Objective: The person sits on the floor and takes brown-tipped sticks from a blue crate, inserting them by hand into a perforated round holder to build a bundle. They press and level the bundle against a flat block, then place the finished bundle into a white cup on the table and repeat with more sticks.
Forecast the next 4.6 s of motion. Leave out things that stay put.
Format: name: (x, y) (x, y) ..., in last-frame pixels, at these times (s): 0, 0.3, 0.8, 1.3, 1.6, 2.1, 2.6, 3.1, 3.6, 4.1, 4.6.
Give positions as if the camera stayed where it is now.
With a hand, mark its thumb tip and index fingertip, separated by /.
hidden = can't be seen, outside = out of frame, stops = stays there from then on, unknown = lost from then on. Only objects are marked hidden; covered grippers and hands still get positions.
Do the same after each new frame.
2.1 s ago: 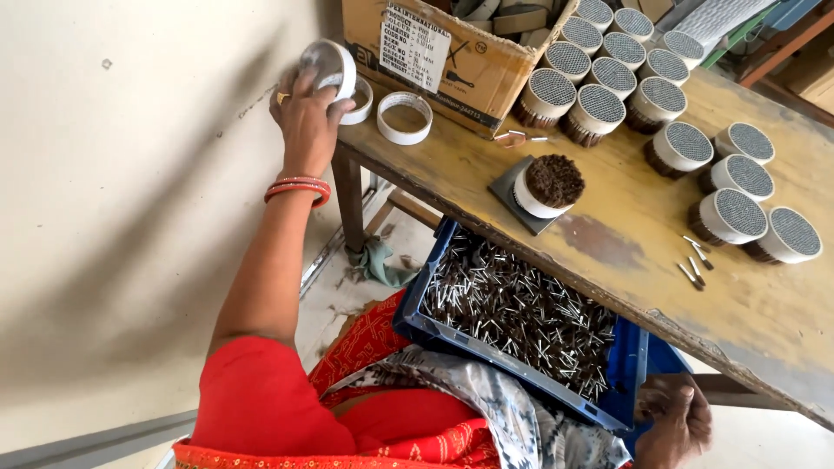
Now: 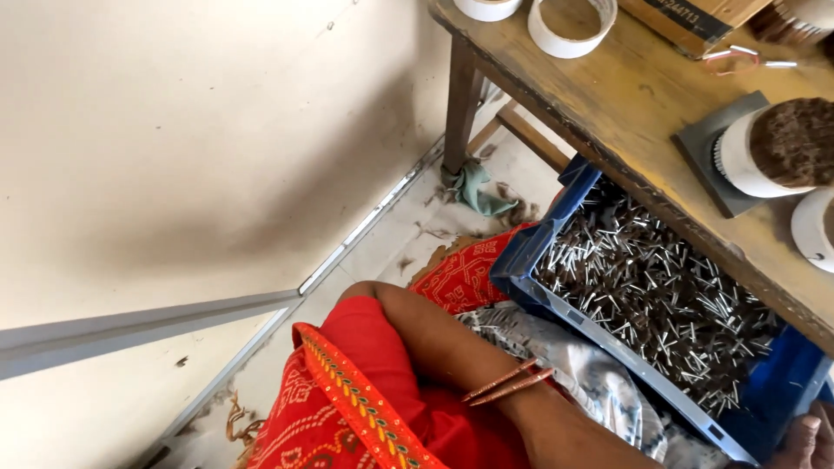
bundle of brown-tipped sticks in a white ring: (775, 147) (775, 147) (726, 183) (786, 186) (789, 174) (733, 186) (751, 203) (765, 193) (741, 196) (778, 204) (746, 194)
left hand: outside outside (740, 246)/(804, 142) (815, 266)/outside (806, 256)/outside (760, 244)/(813, 153) (770, 272)/(833, 148) (803, 258)/outside (770, 262)/(805, 150) (817, 270)/outside (770, 265)/(810, 154)
right hand: (805, 426)/(795, 405) (759, 417)/(778, 412) (743, 447)/(766, 444) (748, 441)/(769, 439) (754, 443)/(778, 440) (813, 356)/outside outside (778, 443)/(793, 436) (773, 442)/(784, 433) (772, 448)/(782, 438) (767, 437)/(779, 431)

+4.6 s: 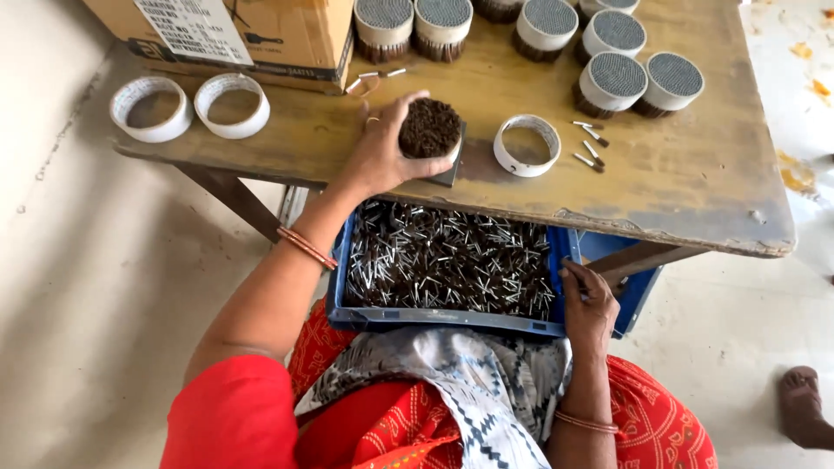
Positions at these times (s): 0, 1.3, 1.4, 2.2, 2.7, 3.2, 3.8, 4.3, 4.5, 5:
bundle of brown-tipped sticks in a white ring: (430, 133) (430, 112) (433, 127) (424, 78) (433, 146) (430, 140) (426, 127) (434, 121) (430, 129) (426, 114)
left hand: (450, 172)/(418, 93) (452, 150)/(424, 80) (449, 161)/(428, 79) (462, 136)/(432, 48) (448, 186)/(430, 104) (448, 176)/(407, 90) (445, 170)/(404, 97) (460, 151)/(419, 83) (449, 168)/(406, 92) (448, 153)/(413, 94)

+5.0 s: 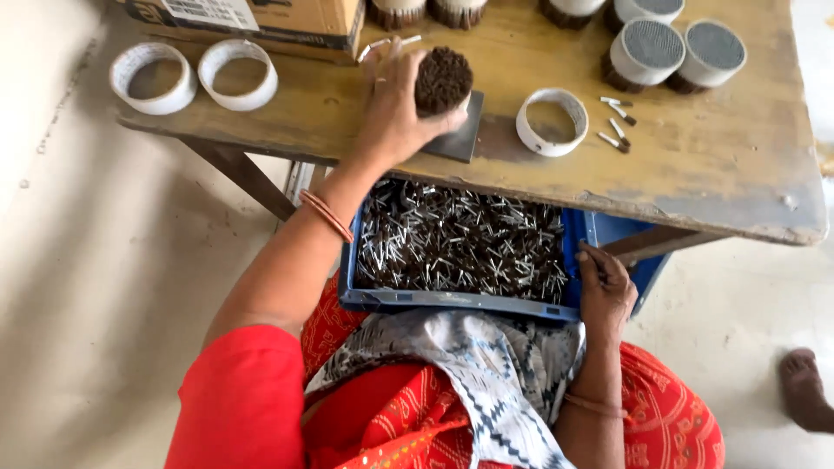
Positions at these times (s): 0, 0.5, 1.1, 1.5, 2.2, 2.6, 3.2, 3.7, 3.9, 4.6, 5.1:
bundle of brown-tipped sticks in a white ring: (443, 83) (454, 58) (453, 103) (445, 94) (454, 104) (550, 216) (536, 260) (529, 271) stops
left hand: (464, 127)/(429, 60) (475, 126)/(443, 22) (475, 151)/(454, 63) (466, 146)/(429, 65) (481, 143)/(450, 67) (534, 188)/(560, 184) (519, 271)/(522, 227) (508, 272)/(512, 238) (507, 273)/(514, 241) (506, 261)/(514, 237) (499, 253)/(515, 237)
right hand: (583, 256)/(586, 247) (586, 258)/(589, 247) (580, 258)/(583, 248) (584, 258)/(587, 248) (582, 260)/(586, 251) (537, 269)/(622, 221) (555, 285)/(573, 244) (547, 295)/(559, 254) (545, 296)/(557, 255) (546, 294)/(555, 254) (562, 303)/(552, 255)

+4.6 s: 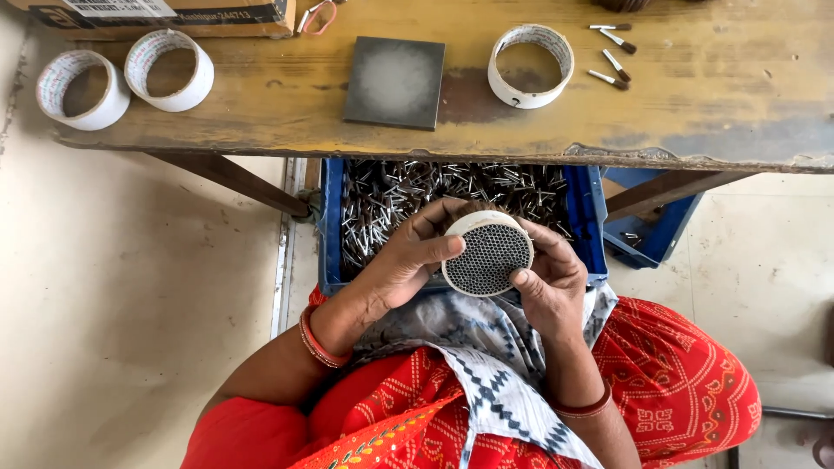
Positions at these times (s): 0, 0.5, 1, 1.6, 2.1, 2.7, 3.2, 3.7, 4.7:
bundle of brown-tipped sticks in a white ring: (487, 251) (489, 251) (499, 250) (718, 37) stops
thin white ring: hidden hidden hidden hidden hidden hidden (505, 198) (513, 202) (423, 166)
left hand: (459, 243)/(476, 211) (449, 236)/(478, 210) (446, 238)/(473, 210) (446, 219)/(442, 196) (446, 155)/(443, 120) (430, 187)/(385, 179) (455, 247)/(444, 211) (459, 247)/(459, 207) (461, 235)/(470, 198)
right hand: (516, 273)/(525, 225) (534, 281)/(524, 224) (533, 269)/(538, 216) (705, 94)/(809, 47) (532, 170)/(540, 141) (570, 240)/(577, 228) (572, 238)/(577, 230) (514, 221)/(515, 213) (430, 219)/(437, 199)

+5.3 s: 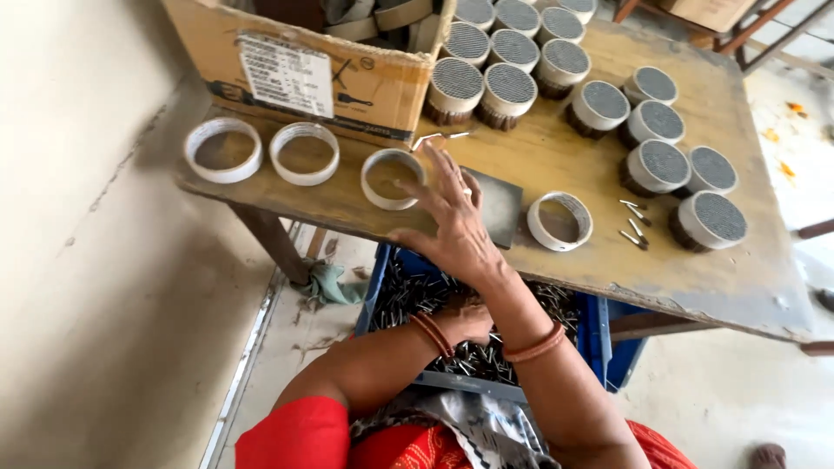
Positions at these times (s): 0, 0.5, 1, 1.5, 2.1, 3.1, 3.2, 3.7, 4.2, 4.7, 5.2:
left hand: (469, 314)/(480, 279) (480, 320)/(496, 293) (516, 346)/(524, 311) (525, 331)/(525, 304) (523, 321)/(519, 309) (512, 336)/(521, 313) (507, 333)/(515, 309) (509, 339)/(512, 309) (530, 328)/(538, 292) (521, 320)/(517, 286) (533, 292)/(533, 295)
right hand: (394, 236)/(401, 184) (556, 256)/(571, 226) (529, 317)/(534, 304) (539, 318)/(561, 290) (554, 316)/(557, 307) (539, 278)/(541, 270) (602, 307)/(599, 310) (512, 389)/(519, 387) (536, 311)/(534, 298) (536, 315)/(553, 288) (527, 316)/(529, 304)

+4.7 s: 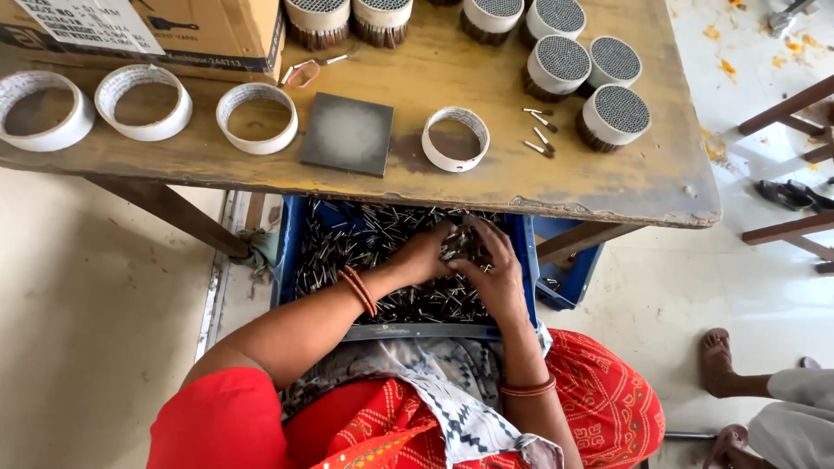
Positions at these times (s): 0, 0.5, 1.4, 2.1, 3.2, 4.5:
handful of brown-tipped sticks: (460, 245) (440, 245) (464, 242) (470, 242) (454, 259) (456, 240)
left hand: (462, 265)/(455, 231) (462, 233)/(467, 237) (459, 261)/(458, 227) (466, 261)/(461, 230) (468, 232)/(471, 234) (448, 214)/(459, 225)
right hand: (461, 257)/(475, 226) (451, 259)/(451, 247) (464, 252)/(481, 217) (471, 249)/(484, 219) (491, 245)/(486, 232) (465, 266)/(462, 245)

